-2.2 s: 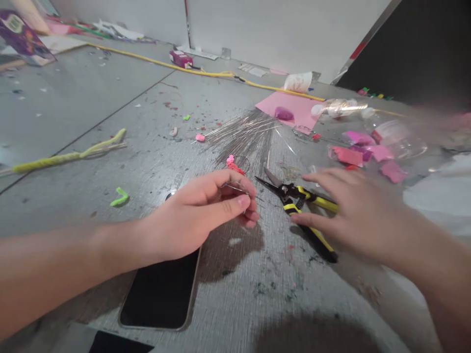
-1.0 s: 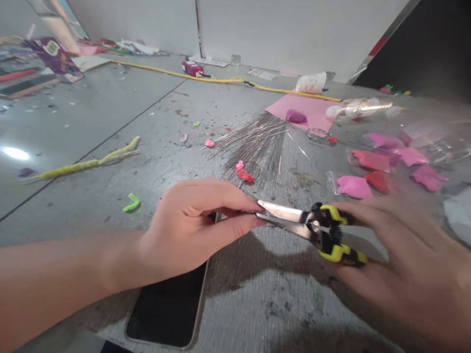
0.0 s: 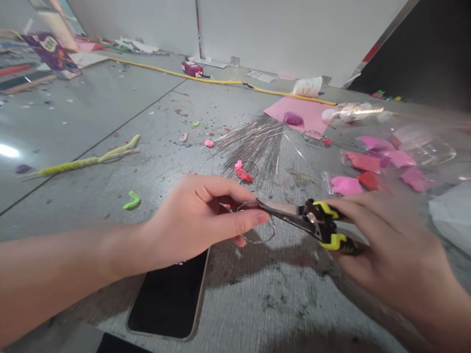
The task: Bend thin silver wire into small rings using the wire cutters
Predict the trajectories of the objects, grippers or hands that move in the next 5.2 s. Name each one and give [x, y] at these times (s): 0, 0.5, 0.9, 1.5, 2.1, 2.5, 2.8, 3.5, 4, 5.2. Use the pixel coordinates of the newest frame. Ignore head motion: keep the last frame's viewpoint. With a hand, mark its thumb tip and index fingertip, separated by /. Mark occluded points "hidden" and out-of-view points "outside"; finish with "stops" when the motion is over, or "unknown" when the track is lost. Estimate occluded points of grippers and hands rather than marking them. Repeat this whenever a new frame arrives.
yellow and black wire cutters: [316, 221] [320, 220] [309, 199] [398, 223] stops
silver wire ring: [259, 222] [259, 220] [258, 214] [263, 214] [279, 224] [280, 222] [274, 237] [264, 223] [256, 199] [255, 201]
short silver wire piece: hidden hidden hidden hidden hidden hidden hidden hidden [267, 190] [286, 183]
left hand: [269, 219]/[262, 221] [268, 227]/[258, 219] [263, 188]/[259, 209] [263, 191]/[264, 199] [274, 237]/[273, 238] [275, 223]/[270, 209] [277, 241]/[264, 239] [274, 226]/[266, 213] [263, 203]/[260, 179] [265, 202]/[256, 180]
right hand: [341, 232]/[324, 210] [329, 228]/[324, 217] [297, 215]/[322, 194] [266, 237]/[268, 222] [289, 219]/[284, 247] [279, 242]/[276, 263] [281, 236]/[280, 268] [273, 234]/[278, 234] [266, 196]/[266, 204] [292, 181]/[293, 178]

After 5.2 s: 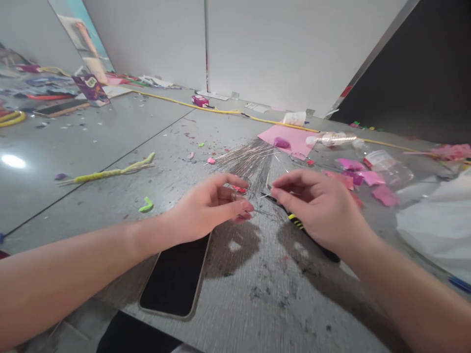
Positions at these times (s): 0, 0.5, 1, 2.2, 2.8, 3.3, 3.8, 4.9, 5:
silver wire ring: [245, 205] [249, 206] [251, 212] [250, 212] [250, 213] [253, 217] [252, 215] stops
short silver wire piece: [268, 192] [261, 199] [256, 208] [254, 207] [252, 211] [263, 203] [255, 209] stops
left hand: [251, 205]/[247, 190] [249, 206]/[244, 194] [252, 209]/[247, 199] [255, 220]/[250, 211] [258, 218]/[252, 211] [256, 223]/[253, 220] [256, 220]/[251, 216] [254, 222]/[252, 219] [254, 222]/[250, 219]
right hand: [271, 190]/[273, 189] [256, 203]/[259, 196] [258, 206]/[261, 209] [256, 204]/[259, 205] [255, 203]/[258, 214] [256, 203]/[261, 221] [264, 212]/[259, 208] [257, 210]/[253, 212] [256, 210]/[254, 212]

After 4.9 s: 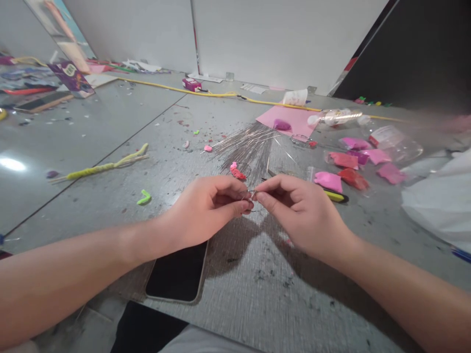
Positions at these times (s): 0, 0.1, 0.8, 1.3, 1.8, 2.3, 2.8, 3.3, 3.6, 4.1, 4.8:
short silver wire piece: [255, 194] [255, 194] [252, 195] [250, 194] [248, 199] [246, 196] [247, 194] [246, 194] [247, 196] [243, 195] [246, 189]
left hand: [255, 207]/[252, 204] [255, 206]/[251, 205] [256, 206]/[249, 201] [257, 207]/[250, 201] [254, 212]/[252, 209] [254, 210]/[250, 205] [251, 209]/[248, 204] [251, 206]/[245, 202] [250, 210]/[247, 203] [247, 208]/[250, 207] [251, 205]/[250, 183]
right hand: [257, 194]/[254, 197] [257, 195]/[254, 197] [254, 199]/[253, 192] [261, 199]/[253, 196] [260, 205]/[261, 219] [261, 205]/[257, 210] [258, 201]/[251, 201] [255, 203]/[248, 203] [257, 203]/[251, 202] [255, 203]/[249, 204] [256, 193]/[253, 194]

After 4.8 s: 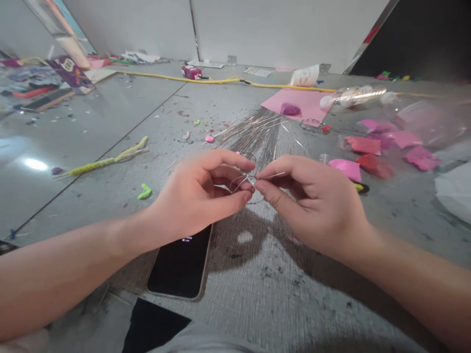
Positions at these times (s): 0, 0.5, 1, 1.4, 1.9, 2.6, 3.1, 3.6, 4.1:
silver wire ring: [251, 190] [251, 187] [253, 190] [255, 196] [258, 203] [255, 198] stops
short silver wire piece: [249, 179] [248, 181] [265, 188] [266, 196] [254, 197] [265, 191] [258, 193] [253, 192] [252, 191]
left hand: [254, 197]/[254, 172] [256, 196]/[254, 195] [264, 206]/[257, 200] [261, 206]/[257, 209] [263, 213]/[254, 214] [256, 202]/[253, 203] [255, 200]/[252, 205] [254, 204]/[256, 210] [248, 201]/[249, 206]
right hand: [260, 183]/[257, 185] [263, 187]/[259, 189] [263, 193]/[261, 200] [266, 204]/[263, 207] [272, 204]/[272, 219] [262, 196]/[260, 198] [263, 196]/[257, 202] [263, 196]/[258, 209] [254, 193]/[256, 204]

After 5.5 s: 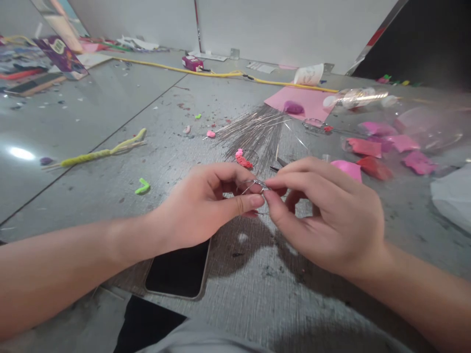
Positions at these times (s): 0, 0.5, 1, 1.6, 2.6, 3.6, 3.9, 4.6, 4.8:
silver wire ring: [260, 197] [260, 193] [258, 190] [257, 189] [260, 197] [266, 203] [269, 202] [271, 194] [267, 191]
short silver wire piece: [258, 185] [260, 185] [259, 186] [259, 185] [259, 190] [271, 199] [269, 197] [271, 197] [263, 197]
left hand: [266, 199]/[261, 199] [266, 197]/[265, 200] [259, 195]/[256, 201] [246, 191]/[248, 200] [268, 213]/[265, 210] [268, 212]/[267, 214] [265, 214]/[269, 222] [253, 202]/[274, 200] [275, 208]/[266, 178]
right hand: [271, 195]/[261, 198] [270, 192]/[266, 196] [268, 194]/[265, 202] [265, 190]/[265, 200] [280, 203]/[268, 209] [277, 204]/[279, 215] [280, 203]/[280, 212] [280, 200]/[279, 211] [277, 212]/[276, 220]

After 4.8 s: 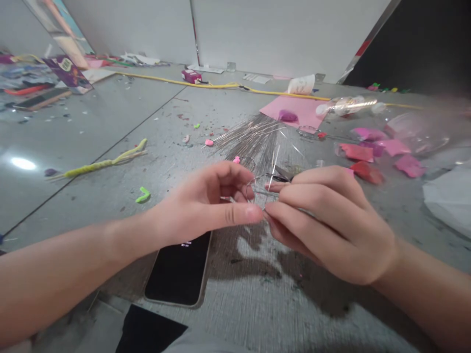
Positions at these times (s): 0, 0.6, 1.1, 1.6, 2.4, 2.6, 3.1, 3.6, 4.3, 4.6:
silver wire ring: [261, 198] [259, 196] [261, 195] [258, 198] [262, 199] [263, 208] [264, 199] [260, 204] [259, 205] [259, 212]
short silver wire piece: [258, 204] [256, 212] [254, 207] [255, 204] [256, 203] [260, 208] [258, 193] [255, 201] [255, 204] [256, 211]
left hand: [267, 214]/[260, 185] [264, 206]/[266, 197] [265, 214]/[261, 206] [258, 206]/[253, 215] [259, 204]/[253, 218] [251, 211]/[257, 223] [262, 195]/[260, 183] [264, 211]/[258, 202] [256, 215]/[253, 214] [246, 209]/[254, 217]
right hand: [271, 218]/[270, 226] [264, 216]/[270, 212] [268, 214]/[268, 222] [262, 207]/[264, 226] [262, 209]/[272, 210] [263, 212]/[274, 215] [274, 199]/[278, 218] [269, 204]/[268, 208] [272, 214]/[275, 226] [258, 214]/[293, 206]

